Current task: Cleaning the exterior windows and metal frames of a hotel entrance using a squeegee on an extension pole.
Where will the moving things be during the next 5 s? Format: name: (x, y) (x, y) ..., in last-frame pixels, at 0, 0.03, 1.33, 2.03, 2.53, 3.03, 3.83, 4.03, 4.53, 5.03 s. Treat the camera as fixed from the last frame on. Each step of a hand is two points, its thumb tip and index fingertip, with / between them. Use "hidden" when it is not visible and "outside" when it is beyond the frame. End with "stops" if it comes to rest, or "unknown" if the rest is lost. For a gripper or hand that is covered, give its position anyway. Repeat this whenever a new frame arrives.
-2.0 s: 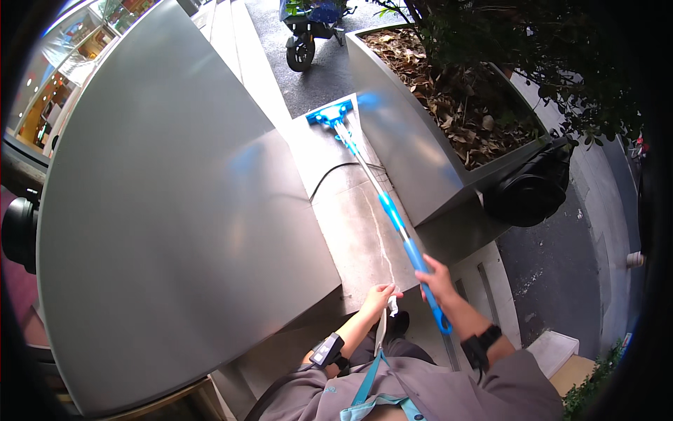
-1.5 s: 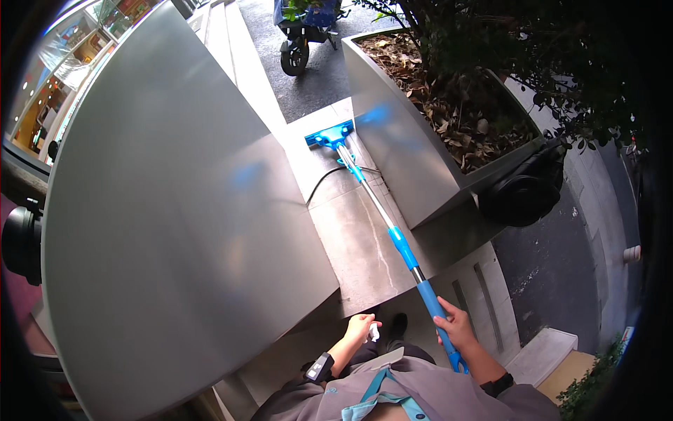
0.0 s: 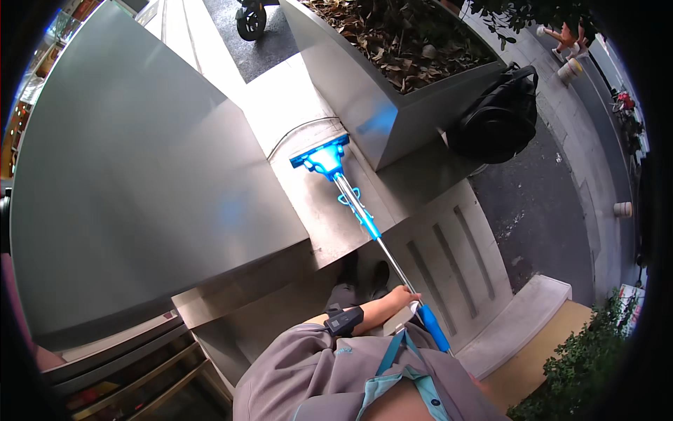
blue sponge mop with metal pole: (410, 289) (410, 291) (376, 249) (364, 230) (303, 129) (334, 205) (385, 279) (398, 338) outside (416, 399)
crumpled white tissue: (414, 305) (416, 309) (375, 255) (362, 244) (341, 192) (358, 260) (369, 271) (383, 328) outside (409, 389)
left hand: (418, 290)/(414, 294) (422, 297)/(417, 301) (378, 238)/(372, 246) (368, 224)/(363, 231) (331, 169)/(332, 176) (364, 235)/(362, 246) (369, 247)/(372, 257) (390, 313)/(384, 321) (392, 418)/outside (416, 383)/(411, 384)
right hand: (459, 385)/(463, 366) (459, 389)/(464, 371) (427, 353)/(430, 332) (415, 348)/(424, 324) (343, 199)/(350, 184) (388, 305)/(397, 277) (428, 382)/(436, 356) (429, 420)/(437, 402) outside outside

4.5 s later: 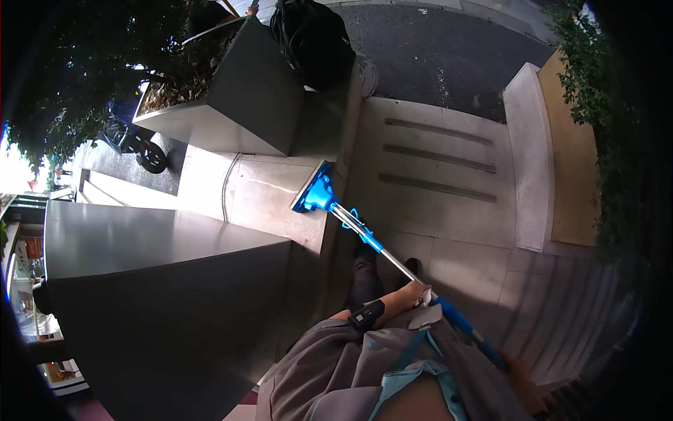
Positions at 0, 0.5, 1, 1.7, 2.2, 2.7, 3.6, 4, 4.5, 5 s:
blue sponge mop with metal pole: (426, 292) (422, 236) (363, 267) (433, 276) (439, 301) (456, 350) (295, 413) (310, 387) (391, 290) (432, 290)
crumpled white tissue: (428, 298) (419, 239) (364, 272) (437, 278) (426, 303) (459, 344) (309, 403) (326, 377) (413, 273) (442, 282)
left hand: (431, 285)/(428, 293) (416, 225)/(413, 232) (362, 256)/(363, 265) (436, 269)/(433, 274) (431, 288)/(434, 298) (461, 331)/(463, 335) (304, 403)/(306, 403) (318, 374)/(322, 375) (408, 265)/(408, 271) (427, 271)/(434, 276)
right hand: (496, 372)/(501, 350) (464, 330)/(472, 304) (457, 330)/(451, 304) (538, 339)/(538, 317) (549, 324)/(544, 309) (554, 405)/(558, 391) (301, 415)/(293, 412) (325, 386)/(315, 383) (461, 301)/(441, 291) (589, 239)/(563, 243)

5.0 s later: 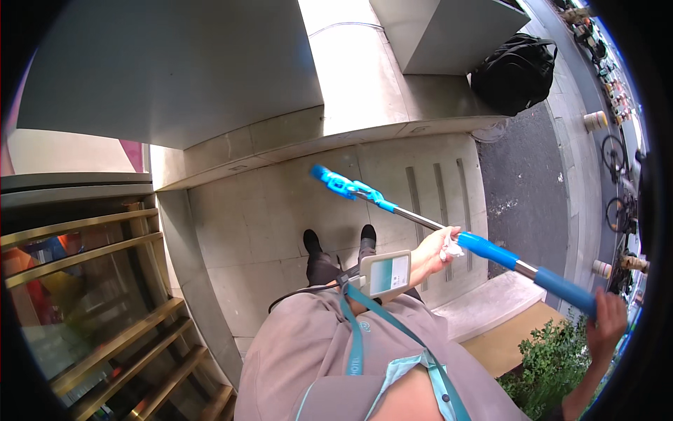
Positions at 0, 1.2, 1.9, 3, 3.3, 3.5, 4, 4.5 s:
blue sponge mop with metal pole: (461, 239) (465, 243) (133, 186) (113, 184) (135, 176) (150, 165) (102, 212) (102, 269)
crumpled white tissue: (451, 249) (460, 246) (155, 183) (133, 171) (145, 167) (133, 180) (112, 204) (103, 257)
left hand: (457, 227)/(455, 236) (460, 223)/(464, 233) (148, 178)/(152, 181) (127, 171)/(132, 170) (142, 163)/(146, 166) (157, 159)/(160, 158) (110, 201)/(112, 203) (103, 256)/(103, 256)
right hand: (603, 314)/(606, 289) (563, 341)/(566, 334) (142, 185)/(145, 166) (118, 172)/(122, 169) (141, 147)/(143, 140) (142, 132)/(146, 124) (81, 203)/(84, 194) (74, 250)/(76, 248)

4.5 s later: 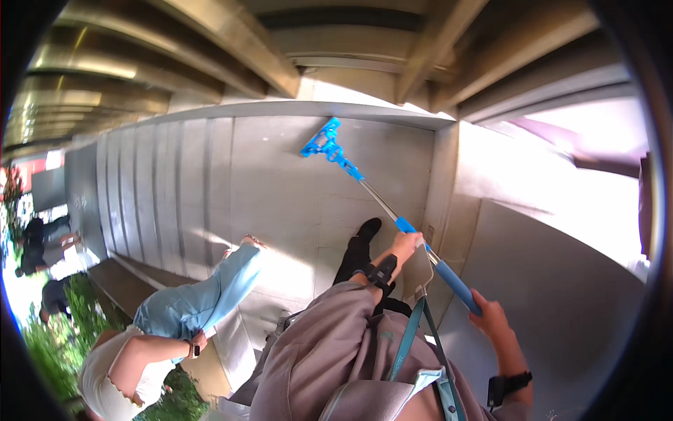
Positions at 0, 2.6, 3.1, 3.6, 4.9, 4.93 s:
blue sponge mop with metal pole: (402, 223) (375, 395) (377, 350) (320, 403) (277, 407) (281, 408)
crumpled white tissue: (419, 242) (365, 402) (362, 343) (307, 397) (264, 401) (270, 400)
left hand: (420, 231)/(420, 237) (373, 398)/(369, 401) (372, 338)/(367, 341) (315, 396)/(312, 395) (264, 402)/(266, 400) (271, 401)/(271, 400)
right hand: (472, 314)/(475, 291) outside (360, 390)/(369, 383) outside outside/(249, 420) outside/(253, 419)

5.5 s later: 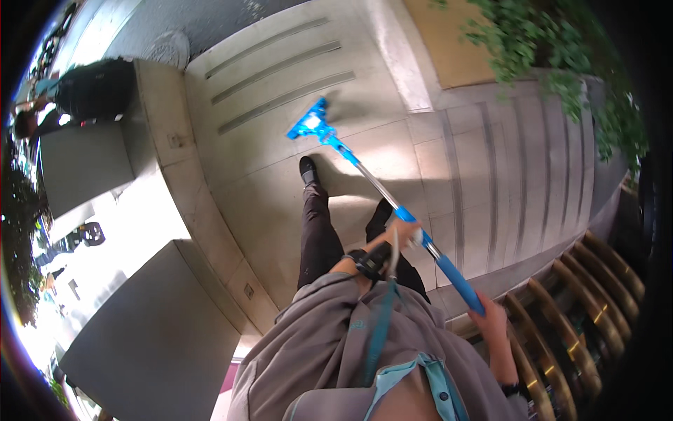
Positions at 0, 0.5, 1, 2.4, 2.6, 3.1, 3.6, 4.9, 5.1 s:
blue sponge mop with metal pole: (403, 214) (449, 168) outside (333, 229) (262, 138) (181, 123) (145, 87) (121, 188) (172, 227)
crumpled white tissue: (415, 238) (447, 210) (358, 120) (308, 245) (254, 215) (193, 201) (149, 189) (153, 219) (179, 236)
left hand: (420, 224)/(416, 229) (450, 199)/(445, 200) (362, 106)/(366, 111) (307, 229)/(309, 231) (251, 202)/(255, 203) (168, 181)/(173, 182) (144, 178)/(150, 178) (148, 206)/(153, 210) (193, 230)/(198, 230)
right hand: (471, 313)/(478, 293) (472, 277)/(484, 255) (404, 56)/(409, 42) (364, 340)/(375, 317) (302, 244)/(305, 218) (193, 213)/(194, 184) (155, 149)/(161, 128) (139, 255)/(132, 229) (196, 317)/(184, 288)

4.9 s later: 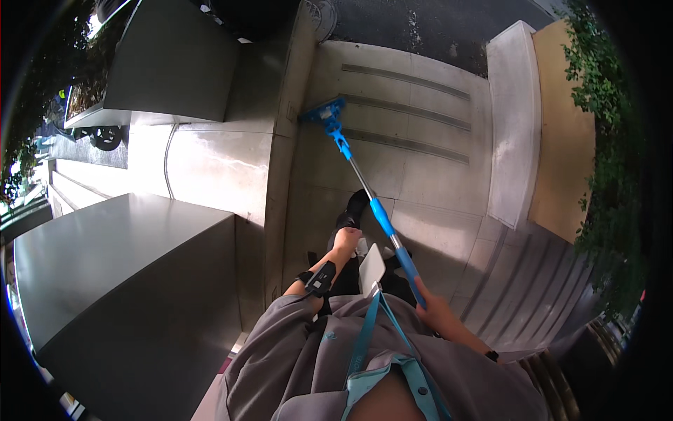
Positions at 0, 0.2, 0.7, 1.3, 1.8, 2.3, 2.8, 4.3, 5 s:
blue sponge mop with metal pole: (375, 204) (404, 272) (454, 324) (444, 347) (487, 304) (551, 189) (538, 211) (486, 300) (469, 314)
crumpled white tissue: (361, 247) (389, 277) (440, 330) (462, 317) (480, 306) (473, 255) (487, 266) (462, 312) (458, 330)
left hand: (361, 231)/(359, 235) (407, 277)/(404, 276) (442, 329)/(443, 326) (441, 346)/(435, 348) (490, 300)/(481, 303) (479, 245)/(477, 247) (496, 252)/(489, 258) (470, 304)/(467, 308) (460, 328)/(458, 325)
right hand: (421, 306)/(422, 276) (450, 358)/(449, 336) (447, 403)/(455, 388) outside/(415, 418) (452, 384)/(464, 377) (532, 259)/(537, 253) (522, 292)/(524, 283) (481, 374)/(490, 363) (462, 383)/(473, 372)

